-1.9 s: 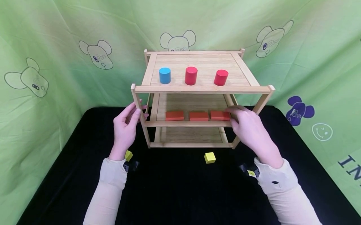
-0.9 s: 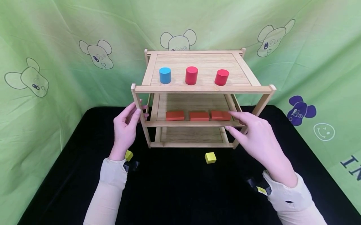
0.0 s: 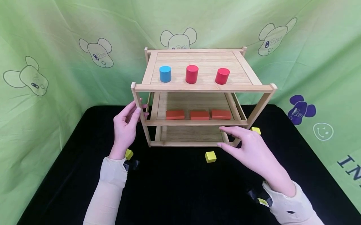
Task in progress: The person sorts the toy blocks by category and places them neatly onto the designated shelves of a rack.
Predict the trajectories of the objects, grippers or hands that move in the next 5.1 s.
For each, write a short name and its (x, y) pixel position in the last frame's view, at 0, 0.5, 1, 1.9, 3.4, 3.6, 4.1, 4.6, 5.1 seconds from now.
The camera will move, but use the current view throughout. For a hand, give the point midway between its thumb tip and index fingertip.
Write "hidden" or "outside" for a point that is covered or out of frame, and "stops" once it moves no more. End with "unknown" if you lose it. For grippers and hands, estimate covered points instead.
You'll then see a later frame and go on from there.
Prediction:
yellow cube: (210, 157) (210, 157) (210, 157) (210, 157) (206, 152) (205, 150) (200, 147) (194, 145) (186, 141)
right hand: (229, 136) (227, 140) (227, 146) (222, 156) (218, 152) (217, 150) (212, 147) (206, 145) (199, 141)

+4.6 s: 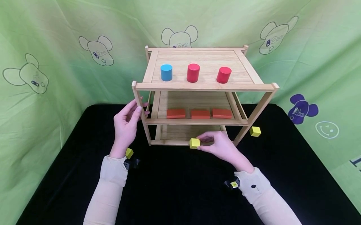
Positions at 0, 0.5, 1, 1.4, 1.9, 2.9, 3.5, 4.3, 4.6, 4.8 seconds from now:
yellow cube: (195, 144) (187, 140) (181, 137) (175, 137) (171, 135) stops
right hand: (207, 144) (199, 140) (193, 137) (187, 137) (182, 136) (180, 135) (183, 135) (192, 138) (197, 139) (201, 140)

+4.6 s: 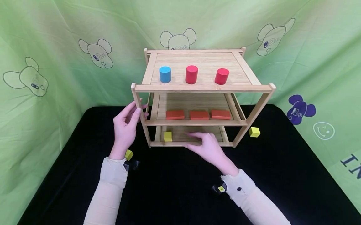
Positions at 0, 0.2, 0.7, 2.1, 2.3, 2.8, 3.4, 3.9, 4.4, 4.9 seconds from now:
right hand: (196, 140) (200, 141) (213, 142) (253, 143) (260, 140) (271, 134) (272, 128) (268, 130) (266, 131) (265, 130)

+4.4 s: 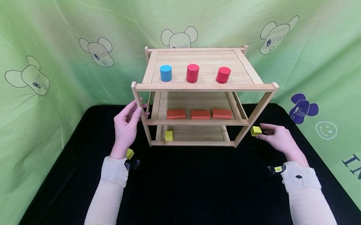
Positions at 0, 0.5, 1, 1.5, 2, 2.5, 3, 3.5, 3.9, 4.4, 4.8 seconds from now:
yellow cube: (256, 131) (255, 132) (256, 131) (259, 129) (264, 124) (265, 124) (266, 127) (265, 130) (265, 131) (260, 133) (252, 134)
right hand: (267, 130) (266, 130) (268, 130) (271, 128) (276, 124) (277, 124) (279, 128) (279, 131) (279, 133) (275, 134) (267, 136)

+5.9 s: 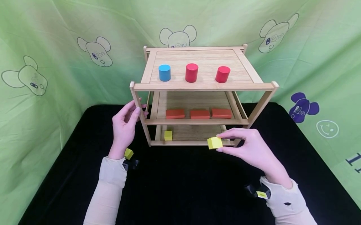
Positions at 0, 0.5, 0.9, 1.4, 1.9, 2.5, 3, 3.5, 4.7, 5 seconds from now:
yellow cube: (215, 143) (204, 146) (203, 145) (200, 144) (196, 138) (189, 135) stops
right hand: (227, 143) (216, 147) (215, 145) (212, 144) (208, 139) (201, 135) (199, 135) (200, 135) (227, 127) (260, 113)

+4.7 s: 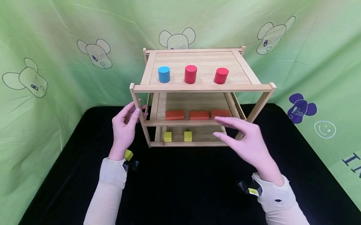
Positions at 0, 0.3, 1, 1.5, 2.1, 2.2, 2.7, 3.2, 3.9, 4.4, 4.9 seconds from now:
yellow cube: (129, 155) (129, 155) (129, 155) (129, 155) (129, 155) (129, 155) (129, 155) (129, 155) (128, 154) (132, 153) (142, 154)
left hand: (149, 104) (149, 104) (149, 104) (149, 105) (141, 108) (138, 111) (136, 131) (139, 149) (136, 154) (139, 155) (150, 156)
right hand: (226, 128) (258, 114) (275, 99) (270, 99) stops

